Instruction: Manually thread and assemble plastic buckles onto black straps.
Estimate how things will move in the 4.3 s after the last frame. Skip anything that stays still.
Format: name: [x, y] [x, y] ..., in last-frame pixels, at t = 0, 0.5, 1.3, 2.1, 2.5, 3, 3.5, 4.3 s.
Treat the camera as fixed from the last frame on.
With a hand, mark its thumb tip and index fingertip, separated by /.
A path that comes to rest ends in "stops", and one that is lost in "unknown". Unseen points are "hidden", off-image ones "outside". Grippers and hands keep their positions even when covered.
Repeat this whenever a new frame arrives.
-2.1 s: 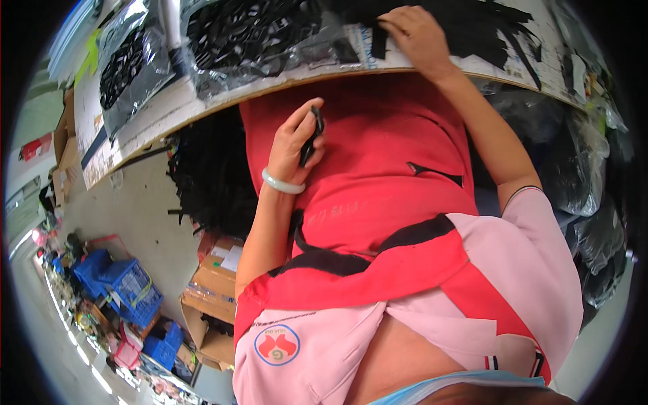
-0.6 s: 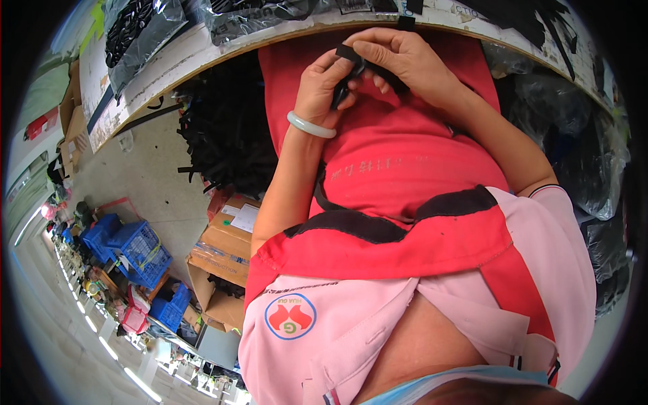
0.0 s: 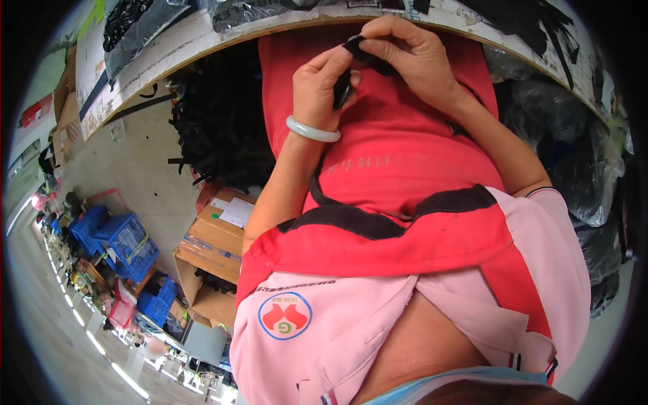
black webbing strap: hidden hidden hidden hidden hidden hidden outside [458, 83]
black plastic buckle: hidden hidden hidden [330, 64] [332, 67] [320, 71] [341, 62] [335, 35]
handful of black buckles: [341, 91] [342, 91] hidden [319, 103] [327, 110] [318, 119] [331, 108] [325, 97]
left hand: [345, 51]/[357, 51] [349, 51]/[347, 42] [216, 130]/[225, 114] [317, 64]/[331, 77] [321, 64]/[334, 68] [308, 74]/[325, 74] [327, 61]/[344, 66] [326, 45]/[342, 54]
right hand: [369, 48]/[366, 38] [374, 57]/[375, 48] [303, 100]/[300, 98] [404, 18]/[401, 12] [426, 11]/outside outside outside outside/[400, 2]

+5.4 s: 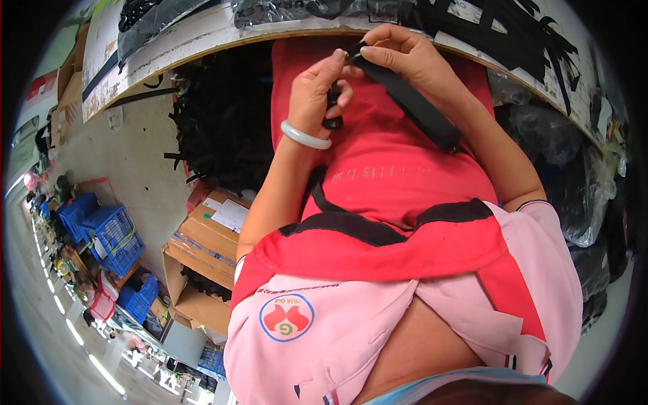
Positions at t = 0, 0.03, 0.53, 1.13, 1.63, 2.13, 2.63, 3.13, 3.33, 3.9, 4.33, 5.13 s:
black webbing strap: [425, 113] [425, 116] [375, 73] [318, 121] hidden hidden hidden hidden hidden hidden hidden hidden
black webbing strap: hidden hidden hidden hidden hidden hidden hidden [425, 111] [419, 109] [392, 84] [379, 80] [241, 101]
black plastic buckle: [351, 54] [351, 56] [356, 52] [275, 129] hidden hidden hidden hidden hidden hidden hidden hidden
black plastic buckle: hidden hidden hidden hidden hidden [298, 82] [345, 89] [370, 56] [365, 54] [364, 59] [369, 57] hidden
handful of black buckles: [333, 109] [335, 110] [338, 111] hidden hidden [302, 133] [338, 146] hidden hidden hidden hidden [216, 164]
left hand: [341, 58]/[355, 66] [341, 59]/[358, 69] [352, 57]/[351, 51] [267, 133]/[268, 121] [315, 82]/[325, 72] [286, 76]/[306, 73] [330, 85]/[350, 94] [368, 69]/[373, 61] [365, 70]/[364, 58] [358, 63]/[363, 62] [360, 65]/[361, 56] [196, 147]/[198, 142]
right hand: [369, 50]/[359, 51] [369, 48]/[360, 48] [375, 58]/[373, 51] [339, 46]/[339, 53] [314, 108]/[314, 113] [390, 57]/[386, 57] [497, 7]/outside [387, 66]/[390, 83] [386, 51]/[381, 67] [387, 68]/[388, 62] [377, 73]/[390, 86] outside

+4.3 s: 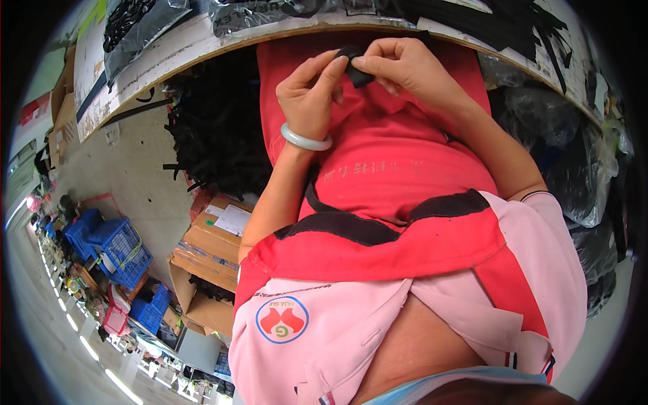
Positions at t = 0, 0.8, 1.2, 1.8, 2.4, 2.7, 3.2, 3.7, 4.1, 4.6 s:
black webbing strap: [362, 77] [232, 109] hidden hidden hidden hidden hidden hidden hidden hidden
black webbing strap: hidden hidden hidden [364, 62] [392, 78] [393, 96] [383, 100] [378, 101] [375, 96] [346, 67]
black plastic buckle: hidden hidden hidden hidden [315, 62] [335, 59] [330, 51] [330, 52] [333, 56] [332, 61]
handful of black buckles: hidden [213, 173] [276, 118] hidden hidden hidden hidden hidden hidden hidden
left hand: [341, 64]/[342, 54] [192, 158]/[193, 153] [265, 82]/[260, 57] [334, 70]/[338, 67] [304, 64]/[323, 62] [333, 70]/[341, 64] [334, 64]/[330, 50] [331, 64]/[328, 52] [332, 68]/[331, 57] [321, 63]/[330, 61]
right hand: [360, 69]/[374, 81] outside outside [356, 67]/[356, 61] [361, 49]/[361, 55] [355, 62]/[358, 73] [357, 44]/[345, 51] [351, 52]/[338, 54] [354, 45]/[338, 42] [354, 59]/[348, 51]

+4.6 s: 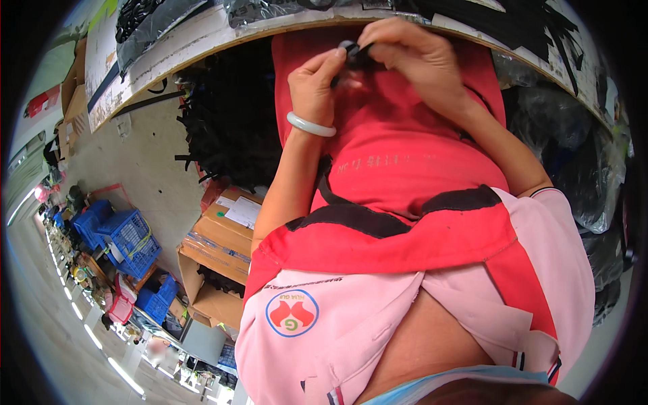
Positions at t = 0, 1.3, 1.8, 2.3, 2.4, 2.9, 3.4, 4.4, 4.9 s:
black webbing strap: [364, 57] [239, 116] hidden hidden hidden hidden hidden hidden hidden
black webbing strap: hidden [482, 14] [450, 51] [411, 97] [411, 98] [411, 96] [409, 99] [412, 87] [240, 123]
black plastic buckle: [349, 52] [198, 138] hidden hidden hidden hidden hidden hidden hidden
black plastic buckle: hidden hidden [316, 66] [334, 61] [338, 60] [343, 55] [335, 59] [354, 62] [190, 140]
left hand: [339, 53]/[348, 51] [191, 153]/[188, 149] [318, 68]/[317, 59] [345, 69]/[341, 57] [345, 69]/[341, 55] [348, 69]/[344, 59] [329, 61]/[345, 57] [346, 70]/[345, 56] [194, 148]/[185, 139]
right hand: [373, 49]/[367, 40] outside outside [354, 63]/[357, 69] [355, 60]/[358, 68] [350, 45]/[348, 43] [354, 60]/[346, 57] [361, 49]/[366, 63] [355, 50]/[357, 57]

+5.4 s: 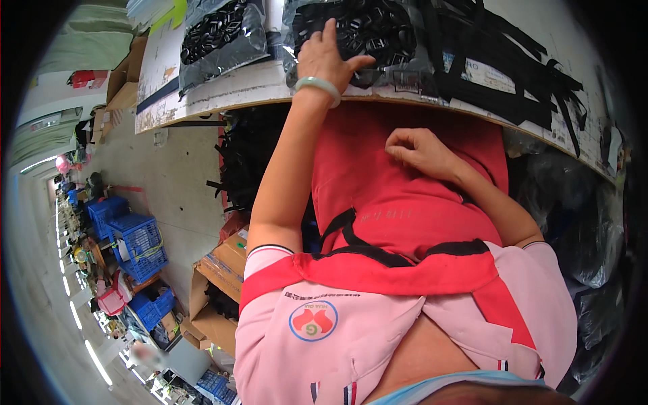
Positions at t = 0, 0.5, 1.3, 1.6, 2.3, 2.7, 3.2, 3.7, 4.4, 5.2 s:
black webbing strap: hidden hidden hidden hidden [489, 96] [491, 106] [447, 161] [440, 156] [437, 154] [424, 145]
black plastic buckle: hidden hidden [400, 73] [413, 87] [412, 122] [414, 118] [415, 113] [418, 118] [421, 129] [417, 124]
handful of black buckles: hidden [340, 29] [373, 77] [383, 110] [395, 148] [397, 147] [397, 141] [393, 137] [398, 150] [396, 150]
left hand: [365, 55]/[335, 21] [361, 29]/[348, 28] [368, 46]/[388, 52] [376, 77]/[397, 87] [403, 122]/[408, 130] [411, 124]/[413, 125] [413, 125]/[412, 119] [410, 130]/[410, 121] [415, 137]/[415, 128] [411, 128]/[409, 120]
right hand: [392, 152]/[392, 154] [395, 145]/[395, 146] [415, 76]/[408, 69] [424, 92]/[415, 94] [447, 77]/[446, 66] [464, 95]/[460, 85] [430, 117]/[424, 131] [433, 108]/[426, 107] [433, 122]/[420, 125] [425, 134]/[427, 146]

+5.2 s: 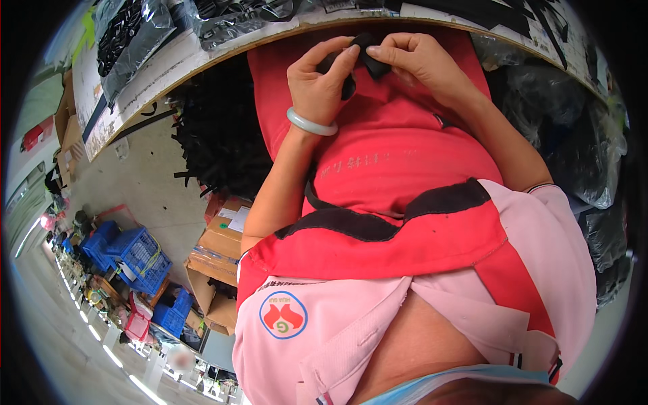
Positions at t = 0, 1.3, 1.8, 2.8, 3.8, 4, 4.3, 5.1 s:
black webbing strap: hidden hidden hidden [405, 86] [362, 63] [361, 71] [347, 85] hidden
black plastic buckle: hidden [313, 84] [321, 69] [338, 46] [329, 45] [345, 50] [340, 66] hidden
handful of black buckles: [343, 81] [311, 110] [316, 103] [331, 91] [324, 91] [335, 101] [319, 113] [303, 115]
left hand: [355, 51]/[351, 42] [298, 77]/[313, 66] [315, 71]/[329, 74] [341, 59]/[342, 49] [327, 51]/[329, 47] [341, 61]/[339, 50] [330, 75]/[330, 64] [294, 83]/[298, 74]
right hand: [374, 53]/[381, 67] [324, 81]/[328, 86] [355, 46]/[355, 44] [363, 48]/[362, 55] [357, 48]/[356, 38] [351, 53]/[355, 42] [351, 59]/[350, 72] [308, 94]/[309, 95]

